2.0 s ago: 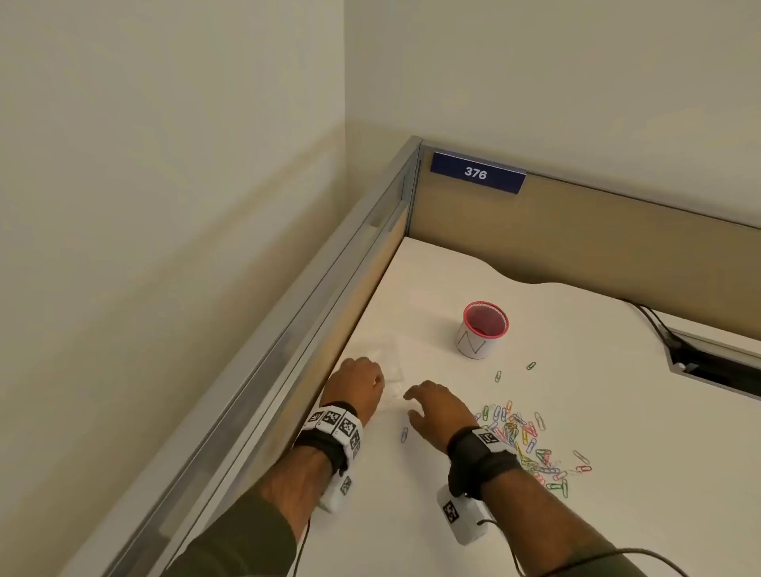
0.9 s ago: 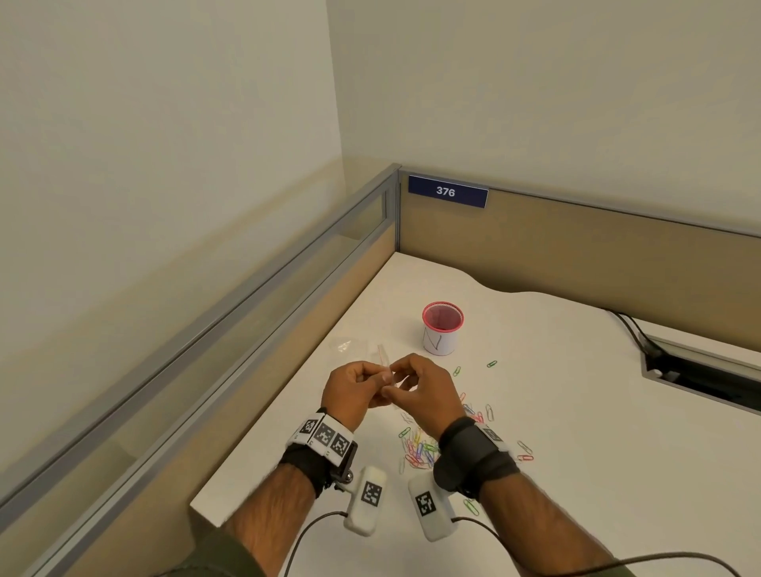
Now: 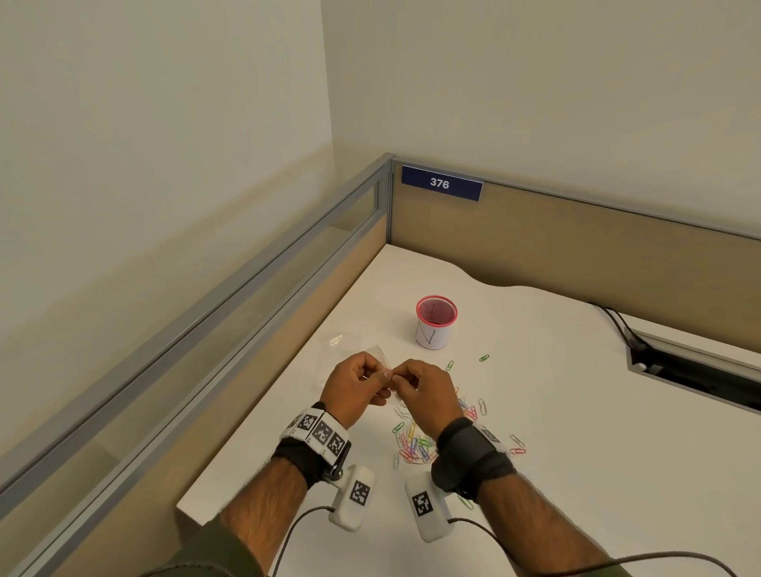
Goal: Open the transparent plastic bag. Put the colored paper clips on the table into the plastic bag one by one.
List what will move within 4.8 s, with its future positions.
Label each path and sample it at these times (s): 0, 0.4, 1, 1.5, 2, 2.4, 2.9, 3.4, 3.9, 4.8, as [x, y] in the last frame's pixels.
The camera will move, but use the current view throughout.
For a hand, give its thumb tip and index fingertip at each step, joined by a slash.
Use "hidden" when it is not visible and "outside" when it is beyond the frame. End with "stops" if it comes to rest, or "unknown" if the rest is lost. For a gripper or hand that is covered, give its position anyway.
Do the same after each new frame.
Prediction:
transparent plastic bag: [380, 362] [383, 360] [389, 370] [388, 372] [388, 383] [390, 366] [396, 364] [385, 365] [352, 366] [326, 354]
left hand: [385, 371]/[382, 375] [386, 373]/[384, 381] [374, 378]/[363, 380] [397, 419]/[390, 333] [399, 406]/[386, 372] [398, 391]/[392, 368] [393, 394]/[397, 356] [395, 394]/[395, 362] [370, 384]/[357, 353] [343, 370]/[332, 338]
right hand: [395, 375]/[389, 379] [398, 377]/[397, 384] [409, 366]/[409, 367] [397, 367]/[385, 369] [399, 368]/[402, 362] [374, 379]/[376, 380] [379, 379]/[380, 401] [368, 370]/[368, 385] [510, 439]/[515, 431] [474, 403]/[464, 366]

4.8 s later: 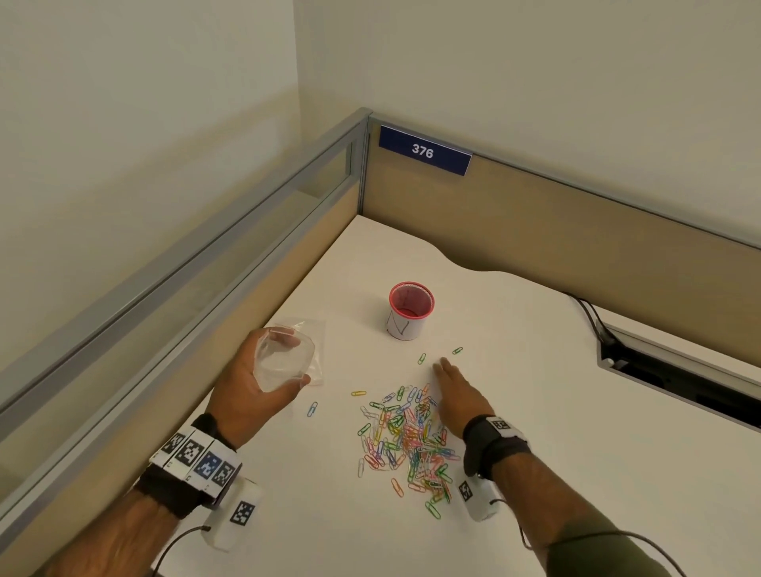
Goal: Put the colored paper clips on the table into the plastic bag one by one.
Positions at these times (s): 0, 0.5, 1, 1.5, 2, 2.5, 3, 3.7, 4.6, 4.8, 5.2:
transparent plastic bag: [283, 360] [269, 360] [268, 358] [276, 355] [302, 366] [340, 389] [348, 379] [372, 383] [341, 383] stops
pile of colored paper clips: [408, 438] [408, 438] [408, 438] [393, 447] [399, 454] [398, 445] [401, 442] [401, 442] [401, 442] [395, 441] [387, 442]
left hand: [304, 380]/[292, 340] [292, 380]/[276, 341] [293, 378]/[275, 338] [299, 376]/[284, 336] [321, 388]/[310, 353] [359, 412]/[348, 377] [362, 402]/[354, 370] [395, 400]/[383, 368] [360, 396]/[349, 362] stops
right hand: [447, 403]/[438, 361] [420, 384]/[406, 358] [364, 397]/[351, 385] [394, 411]/[379, 406] [418, 435]/[408, 419] [408, 445]/[411, 431] [438, 417]/[431, 420] [384, 362]/[376, 359] [424, 480]/[443, 443] [420, 453]/[426, 445] [398, 437]/[405, 417]

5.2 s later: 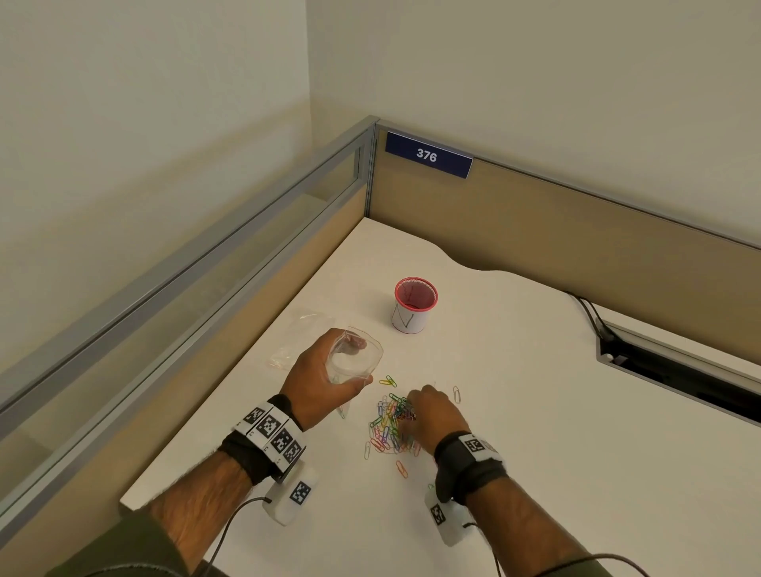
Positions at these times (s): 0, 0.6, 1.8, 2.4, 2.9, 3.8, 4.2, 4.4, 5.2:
transparent plastic bag: [353, 363] [359, 358] [367, 358] [340, 364] [344, 365] [351, 365] [364, 362] [369, 361] [358, 364]
small bunch of colored paper clips: hidden hidden hidden hidden hidden [429, 413] [440, 375] [424, 349] hidden
left hand: [369, 379]/[361, 346] [374, 375]/[367, 343] [388, 369]/[378, 339] [360, 374]/[350, 343] [366, 378]/[355, 349] [370, 377]/[359, 346] [381, 376]/[370, 345] [388, 377]/[376, 345] [376, 373]/[364, 343]
right hand: [403, 421]/[409, 404] [429, 405]/[425, 408] [387, 318]/[381, 314] [454, 412]/[445, 400] [431, 470]/[445, 453] [436, 414]/[429, 416] [448, 368]/[445, 367] [427, 337]/[424, 338] [432, 381]/[433, 374]

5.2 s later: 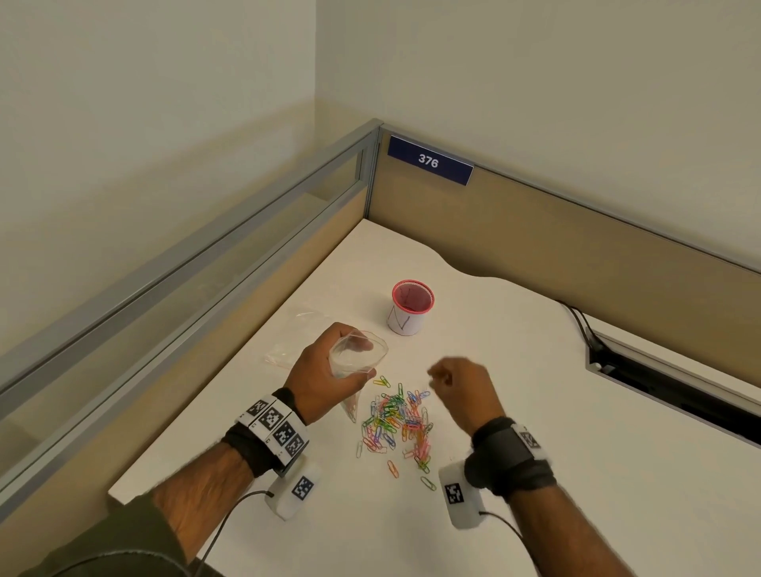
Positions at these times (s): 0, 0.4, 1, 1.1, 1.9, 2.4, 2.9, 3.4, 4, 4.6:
transparent plastic bag: [356, 362] [348, 356] [348, 358] [348, 357] [357, 358] [363, 357] [359, 358] [332, 353] [337, 356] [348, 353]
small bunch of colored paper clips: hidden hidden hidden hidden [427, 392] [382, 333] hidden hidden hidden hidden
left hand: [373, 372]/[363, 342] [366, 366]/[355, 337] [366, 369]/[355, 338] [366, 370]/[355, 338] [374, 370]/[364, 339] [382, 366]/[373, 338] [376, 369]/[367, 340] [349, 364]/[338, 332] [356, 366]/[345, 336] [365, 364]/[354, 331]
right hand: [427, 382]/[428, 375] [419, 475]/[428, 461] [401, 438]/[396, 414] [401, 427]/[400, 422] [430, 386]/[429, 385] [384, 329]/[380, 325] [392, 318]/[382, 317] [437, 409]/[430, 394] [400, 456]/[417, 421] [414, 418]/[412, 418]

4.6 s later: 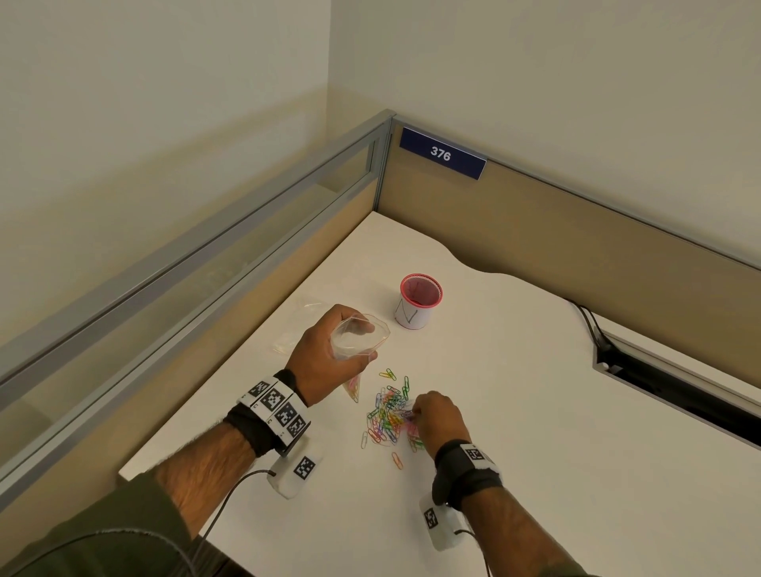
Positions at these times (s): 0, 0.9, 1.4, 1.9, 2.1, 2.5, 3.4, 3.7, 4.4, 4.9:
transparent plastic bag: [357, 344] [370, 345] [347, 345] [340, 335] [346, 340] [350, 341] [362, 342] [374, 343] [372, 345] [361, 340]
small bunch of colored paper clips: hidden hidden hidden hidden hidden hidden [430, 373] [410, 324] hidden hidden
left hand: [373, 355]/[363, 323] [393, 353]/[381, 322] [364, 356]/[354, 325] [357, 346]/[346, 315] [364, 351]/[353, 320] [369, 352]/[357, 321] [379, 354]/[368, 323] [391, 356]/[381, 325] [388, 357]/[378, 327] [377, 352]/[367, 323]
right hand: [420, 411]/[417, 411] [386, 317]/[377, 315] [422, 380]/[408, 367] [404, 409]/[392, 401] [386, 427]/[382, 400] [397, 424]/[393, 399] [434, 372]/[433, 372] [412, 318]/[406, 313] [433, 321]/[427, 316] [425, 424]/[425, 423]

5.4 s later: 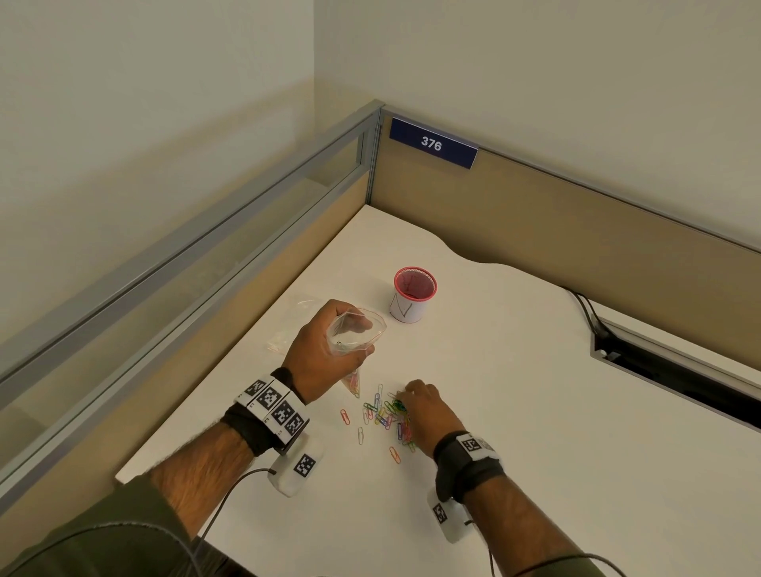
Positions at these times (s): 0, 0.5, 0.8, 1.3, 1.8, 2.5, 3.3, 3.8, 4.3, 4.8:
small bunch of colored paper clips: hidden hidden [406, 398] [411, 316] [364, 326] hidden hidden hidden hidden hidden
small bunch of colored paper clips: hidden hidden hidden hidden hidden hidden hidden hidden [385, 411] [418, 369]
left hand: [371, 349]/[359, 319] [370, 351]/[359, 323] [367, 347]/[356, 318] [382, 349]/[370, 319] [377, 348]/[370, 323] [356, 346]/[346, 316] [365, 345]/[357, 316] stops
right hand: [408, 417]/[397, 399] [399, 420]/[398, 414] [413, 400]/[408, 400] [414, 311]/[412, 305] [372, 316]/[366, 318] [348, 424]/[337, 410] [413, 412]/[409, 406] [399, 431]/[392, 408] [395, 418]/[391, 413] [425, 368]/[418, 361]

